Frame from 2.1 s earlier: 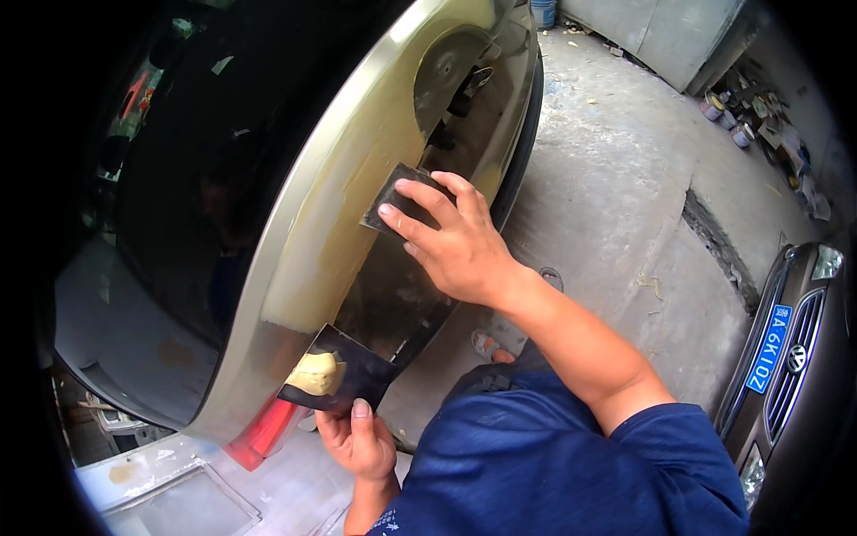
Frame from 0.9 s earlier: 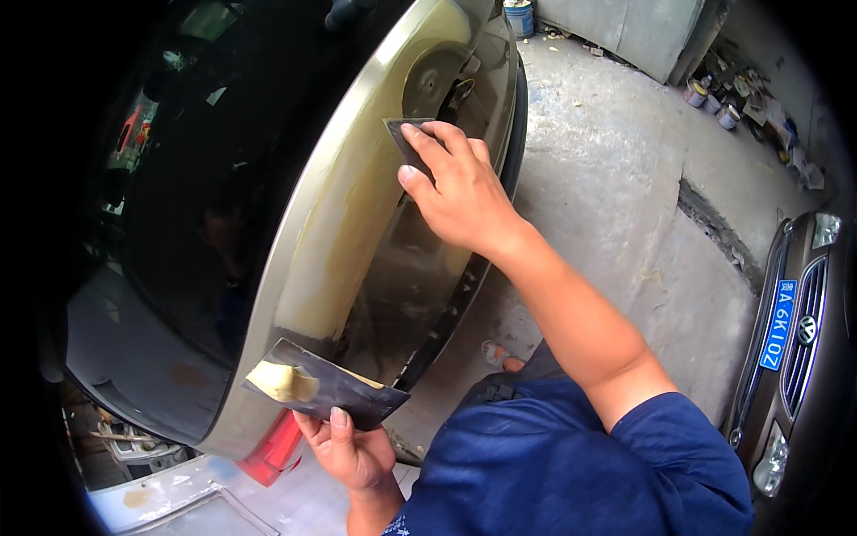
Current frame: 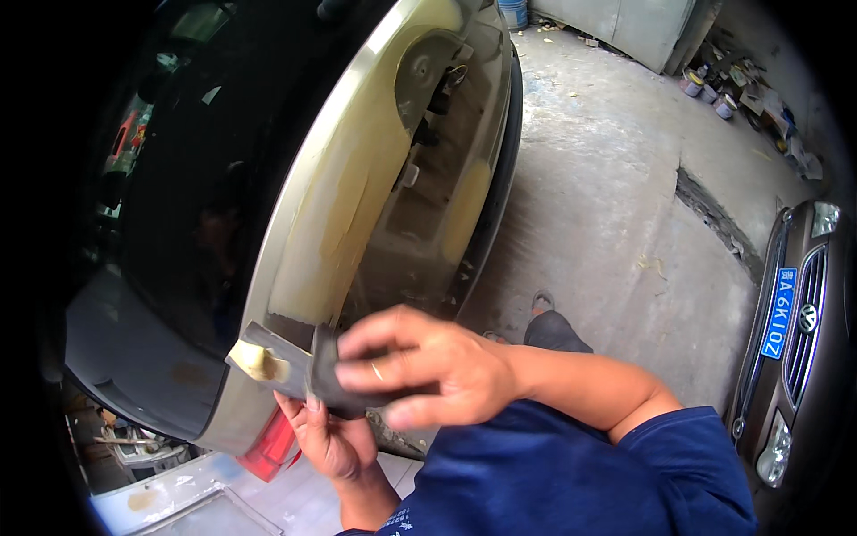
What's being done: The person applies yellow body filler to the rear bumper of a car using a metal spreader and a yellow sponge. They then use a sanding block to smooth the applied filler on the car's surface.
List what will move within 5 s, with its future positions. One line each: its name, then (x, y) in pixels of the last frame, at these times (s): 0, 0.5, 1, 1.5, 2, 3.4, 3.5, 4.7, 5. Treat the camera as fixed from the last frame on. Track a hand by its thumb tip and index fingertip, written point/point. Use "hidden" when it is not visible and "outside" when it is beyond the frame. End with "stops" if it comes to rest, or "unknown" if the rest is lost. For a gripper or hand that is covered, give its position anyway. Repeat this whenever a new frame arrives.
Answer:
metal plate with yellow filler: (288, 368) (310, 386) (291, 404) (288, 397) (295, 383) (277, 407) (280, 398) (286, 404) (290, 401)
dark metal spreader: (351, 371) (415, 135) (368, 229) (333, 354) (434, 320) (353, 202) (347, 221) (371, 170) (358, 208)
left hand: (311, 402)/(276, 364) (320, 416)/(279, 380) (299, 429)/(268, 391) (295, 420)/(268, 381) (306, 417)/(272, 379) (301, 441)/(258, 424) (301, 437)/(260, 416) (308, 442)/(262, 422) (310, 439)/(265, 416)
right hand: (400, 414)/(356, 377) (411, 167)/(423, 124) (359, 265)/(371, 220) (354, 406)/(337, 349) (437, 361)/(436, 318) (348, 236)/(373, 189) (342, 261)/(365, 213) (365, 200)/(388, 159) (357, 232)/(377, 185)

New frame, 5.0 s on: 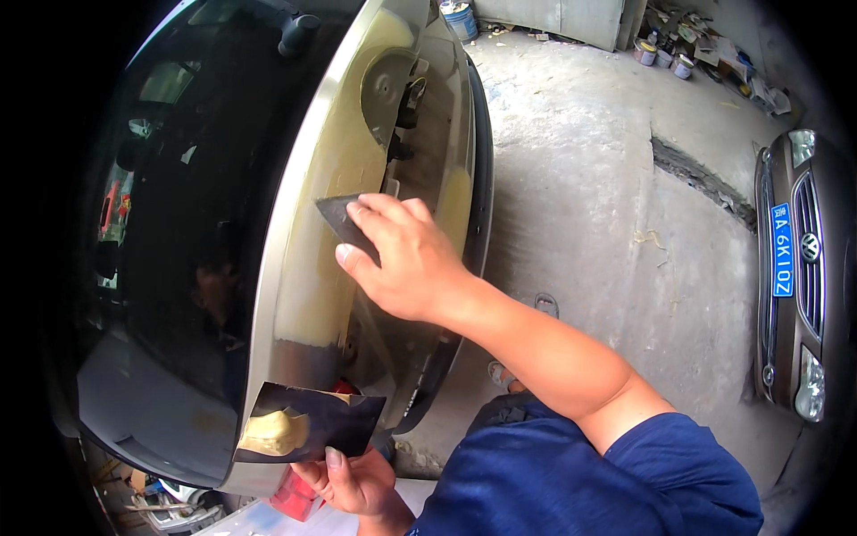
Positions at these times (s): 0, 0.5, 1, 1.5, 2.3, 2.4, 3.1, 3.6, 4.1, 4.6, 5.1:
metal plate with yellow filler: (311, 423) (310, 422) (298, 432) (286, 429) (277, 417) (276, 420) (277, 407) (287, 419) (290, 417) (297, 410) (300, 416)
dark metal spreader: (347, 224) (360, 180) (333, 213) (322, 298) (368, 162) (352, 184) (360, 392) (373, 167) (345, 326) (398, 247) (378, 232)
left hand: (337, 459)/(287, 441) (336, 460)/(286, 439) (321, 468)/(277, 444) (304, 465)/(265, 437) (283, 451)/(252, 418) (283, 453)/(252, 420) (287, 441)/(263, 404) (292, 452)/(265, 415) (293, 450)/(268, 412) (300, 440)/(273, 404) (304, 447)/(277, 411)
right hand: (350, 246)/(362, 200) (353, 207)/(370, 172) (321, 235)/(349, 201) (313, 332)/(338, 282) (366, 200)/(366, 159) (354, 216)/(355, 175) (397, 435)/(355, 401) (368, 191)/(384, 158) (349, 359)/(350, 310) (405, 289)/(405, 240) (370, 259)/(379, 218)

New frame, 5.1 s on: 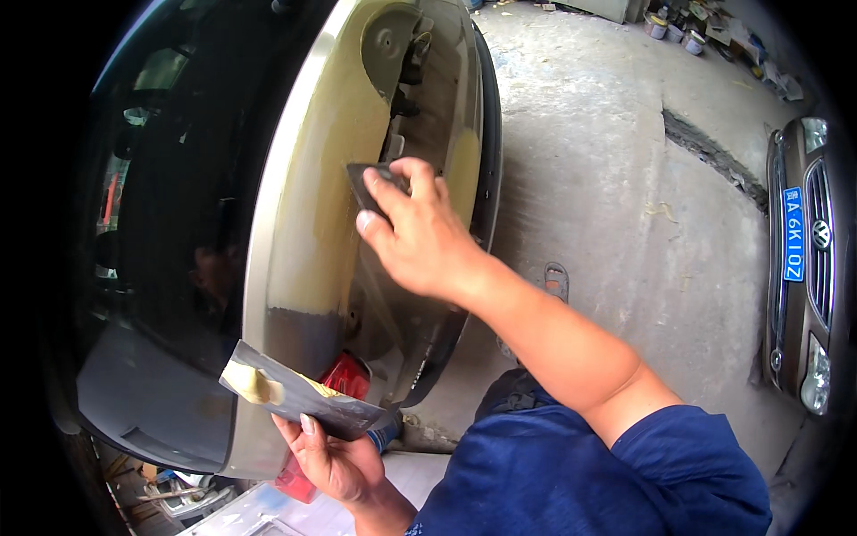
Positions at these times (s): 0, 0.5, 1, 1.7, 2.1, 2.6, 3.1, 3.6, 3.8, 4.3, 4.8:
metal plate with yellow filler: (299, 393) (299, 400) (297, 400) (308, 401) (338, 399) (554, 304) (709, 187) (634, 68) (626, 20) (659, 49) (676, 22)
dark metal spreader: (379, 190) (355, 321) (395, 214) (357, 315) (464, 367) (646, 285) (729, 220) (697, 93) (698, 95) (700, 97) (710, 64)
left hand: (303, 427)/(274, 388) (304, 432)/(275, 393) (302, 432)/(271, 393) (308, 430)/(281, 392) (342, 434)/(310, 389) (553, 331)/(537, 289) (708, 195)/(681, 170) (643, 82)/(623, 66) (633, 35)/(609, 23) (667, 55)/(648, 51) (688, 28)/(666, 25)
right hand: (371, 219)/(380, 176) (368, 364)/(356, 312) (405, 259)/(402, 208) (371, 353)/(353, 300) (490, 396)/(467, 366) (669, 281)/(635, 269) (729, 198)/(696, 175) (708, 125)/(702, 90) (682, 112)/(666, 95) (706, 96)/(695, 80) (715, 61)/(707, 54)

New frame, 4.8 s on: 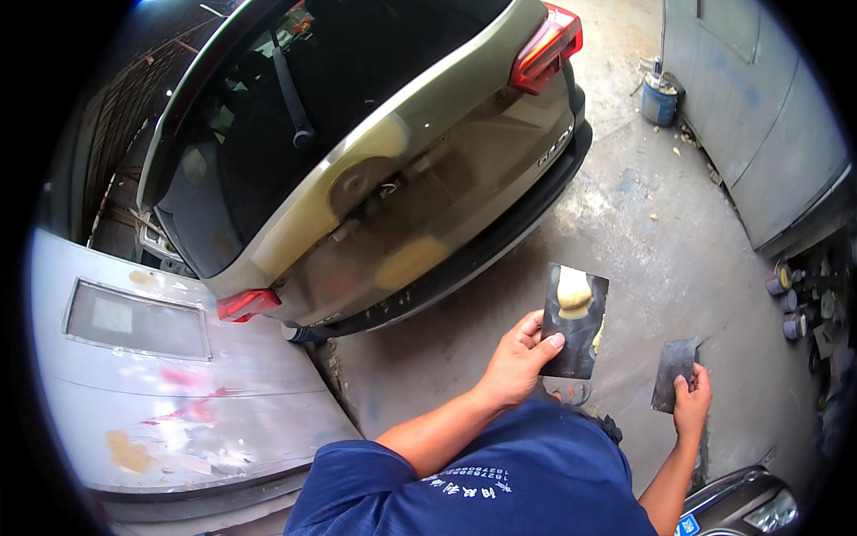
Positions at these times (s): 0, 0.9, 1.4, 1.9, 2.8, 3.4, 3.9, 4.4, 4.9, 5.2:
metal plate with yellow filler: (573, 322) (641, 176) (758, 153) (791, 170) (833, 197) (812, 164) (822, 174) hidden hidden hidden
dark metal spreader: (674, 375) (726, 305) (772, 230) (797, 188) (821, 195) (830, 198) (839, 225) hidden hidden hidden
left hand: (562, 338)/(565, 314) (641, 190)/(636, 171) (763, 173)/(752, 144) (777, 168)/(785, 154) (829, 186)/(829, 187) (813, 163)/(808, 158) (822, 173)/(819, 168) unknown
right hand: (681, 379)/(686, 366) (735, 306)/(741, 297) (778, 237)/(779, 216) (799, 179)/(798, 171) (838, 226)/(836, 206) (833, 203)/(836, 196) (842, 226)/(845, 225) unknown

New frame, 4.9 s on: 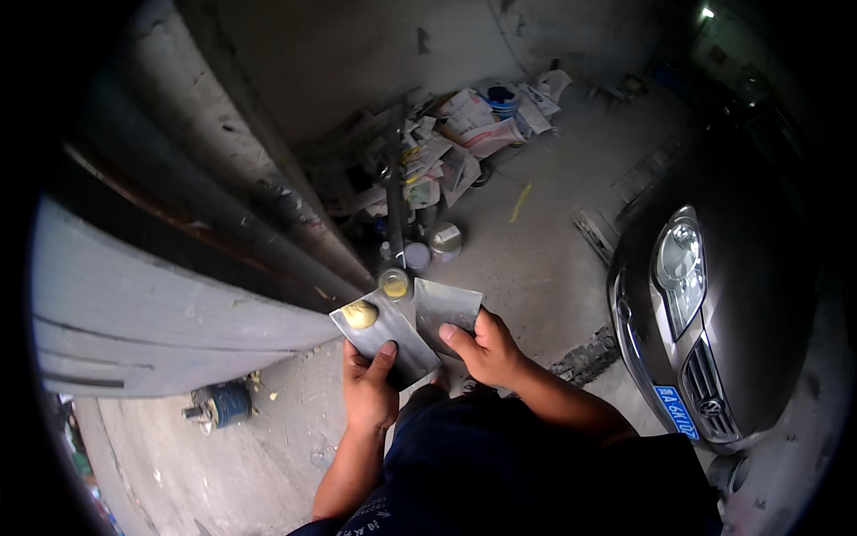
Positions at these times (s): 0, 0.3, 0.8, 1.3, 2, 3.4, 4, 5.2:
metal plate with yellow filler: (386, 340) (407, 273) (511, 183) (601, 136) (599, 73) (634, 40) (658, 51) (668, 35)
dark metal spreader: (446, 316) (456, 267) (548, 198) (620, 156) (626, 107) (645, 55) (666, 50) (674, 47)
left hand: (392, 348)/(372, 322) (420, 280)/(401, 253) (517, 191)/(505, 165) (604, 142)/(596, 129) (601, 73)/(597, 69) (634, 43)/(637, 42) (646, 46)/(650, 46) (667, 38)/(668, 36)
right hand: (446, 330)/(439, 303) (455, 284)/(452, 257) (547, 220)/(548, 189) (619, 177)/(620, 150) (627, 102)/(623, 105) (646, 54)/(646, 56) (665, 48)/(665, 48) (677, 50)/(676, 46)

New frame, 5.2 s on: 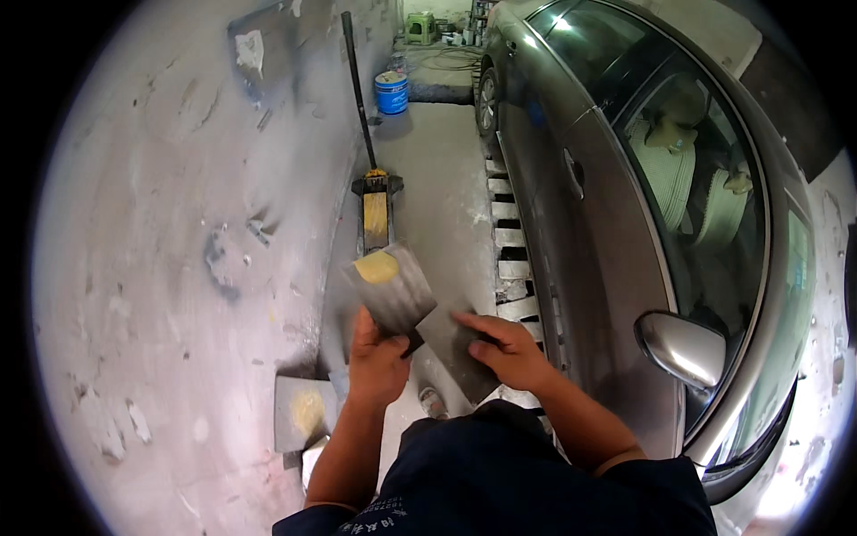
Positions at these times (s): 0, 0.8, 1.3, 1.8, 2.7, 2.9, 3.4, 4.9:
metal plate with yellow filler: (390, 289) (436, 108) (430, 70) (402, 35) (424, 17) (426, 17) (422, 9) outside
dark metal spreader: (461, 351) (467, 129) (454, 86) (428, 51) (451, 27) (445, 18) (426, 13) outside
left hand: (405, 342)/(391, 287) (443, 136)/(441, 109) (438, 91)/(433, 72) (407, 41)/(400, 35) (421, 16)/(420, 14) (424, 15)/(425, 16) (421, 8)/(428, 11) outside
right hand: (475, 345)/(458, 313) (473, 125)/(459, 113) (459, 82)/(450, 77) (432, 49)/(425, 45) (454, 26)/(445, 25) (444, 16)/(437, 16) (428, 13)/(423, 12) outside

